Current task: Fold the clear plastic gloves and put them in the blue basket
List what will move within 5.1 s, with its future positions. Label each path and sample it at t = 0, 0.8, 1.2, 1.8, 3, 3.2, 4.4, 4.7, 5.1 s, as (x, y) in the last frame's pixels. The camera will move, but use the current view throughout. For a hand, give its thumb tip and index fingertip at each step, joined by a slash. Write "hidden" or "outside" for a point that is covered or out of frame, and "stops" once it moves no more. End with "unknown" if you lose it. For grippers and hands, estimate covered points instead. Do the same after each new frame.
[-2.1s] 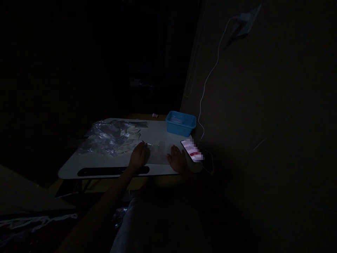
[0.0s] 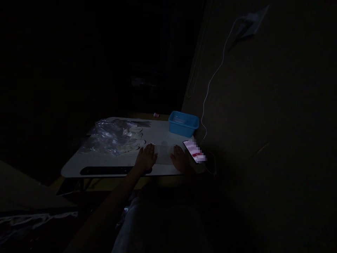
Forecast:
left hand: (156, 154)/(154, 146) (164, 153)/(165, 146) (168, 155)/(167, 148) (154, 151)/(153, 144) (151, 148)/(152, 142) (164, 154)/(166, 148) (153, 155)/(154, 146) stops
right hand: (170, 154)/(173, 147) (171, 154)/(174, 147) (172, 154)/(174, 147) (174, 153)/(172, 150) (169, 155)/(171, 148) (170, 155)/(171, 148) (157, 153)/(158, 143) (158, 155)/(160, 148) (172, 154)/(174, 147)

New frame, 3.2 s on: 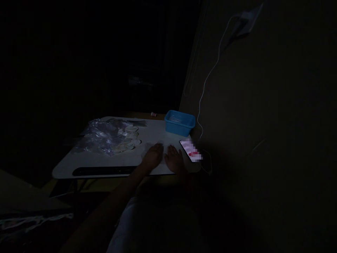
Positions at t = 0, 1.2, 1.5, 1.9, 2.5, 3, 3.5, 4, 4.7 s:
left hand: (160, 154)/(162, 147) (149, 155)/(150, 146) (150, 154)/(150, 146) (151, 154)/(150, 146) (160, 154)/(163, 147) (159, 154)/(157, 147) (149, 153)/(148, 146) (148, 153)/(148, 146) unknown
right hand: (165, 155)/(167, 147) (153, 152)/(154, 143) (153, 155)/(156, 147) (168, 154)/(170, 147) (167, 153)/(170, 147) (168, 154)/(170, 146) (175, 150)/(176, 144) (155, 155)/(157, 147) (167, 154)/(169, 147)

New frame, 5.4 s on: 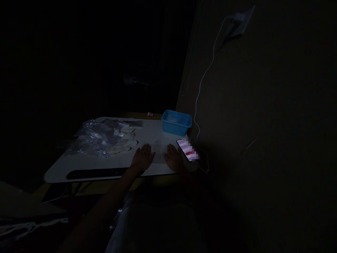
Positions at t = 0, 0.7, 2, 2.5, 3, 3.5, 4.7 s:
left hand: (153, 154)/(152, 149) (144, 153)/(142, 146) (147, 162)/(148, 153) (148, 142)/(144, 146) (154, 150)/(157, 146) (157, 159)/(158, 150) (158, 158)/(157, 150)
right hand: (165, 153)/(167, 146) (170, 164)/(166, 157) (168, 157)/(166, 157) (171, 142)/(170, 145) (165, 148)/(164, 141) (157, 156)/(159, 149) (174, 152)/(171, 150)

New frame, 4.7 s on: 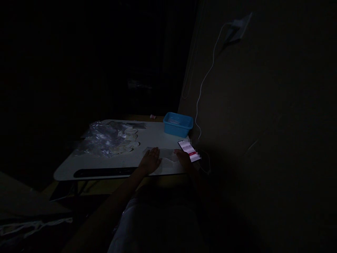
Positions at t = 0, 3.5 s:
clear plastic glove: (164, 157) (162, 151)
left hand: (160, 159)/(159, 151) (155, 152)/(155, 152)
right hand: (176, 152)/(173, 151) (168, 150)/(166, 151)

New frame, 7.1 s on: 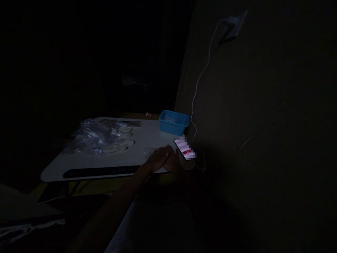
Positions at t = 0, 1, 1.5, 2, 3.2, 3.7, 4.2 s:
left hand: (168, 154)/(169, 149) (153, 156)/(149, 148) (153, 156)/(150, 148) (148, 151)/(147, 144) (153, 156)/(151, 148) (152, 156)/(151, 148) (150, 154)/(148, 147)
right hand: (162, 157)/(162, 148) (163, 152)/(164, 145) (160, 156)/(164, 148) (163, 155)/(167, 148) (168, 153)/(168, 145) (156, 156)/(158, 148) (163, 156)/(165, 149)

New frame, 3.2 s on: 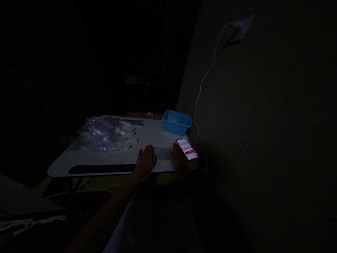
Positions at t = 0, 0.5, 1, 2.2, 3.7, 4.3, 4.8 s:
right hand: (170, 152)/(171, 145) (159, 155)/(161, 148) (166, 155)/(167, 148) (167, 156)/(168, 148) unknown

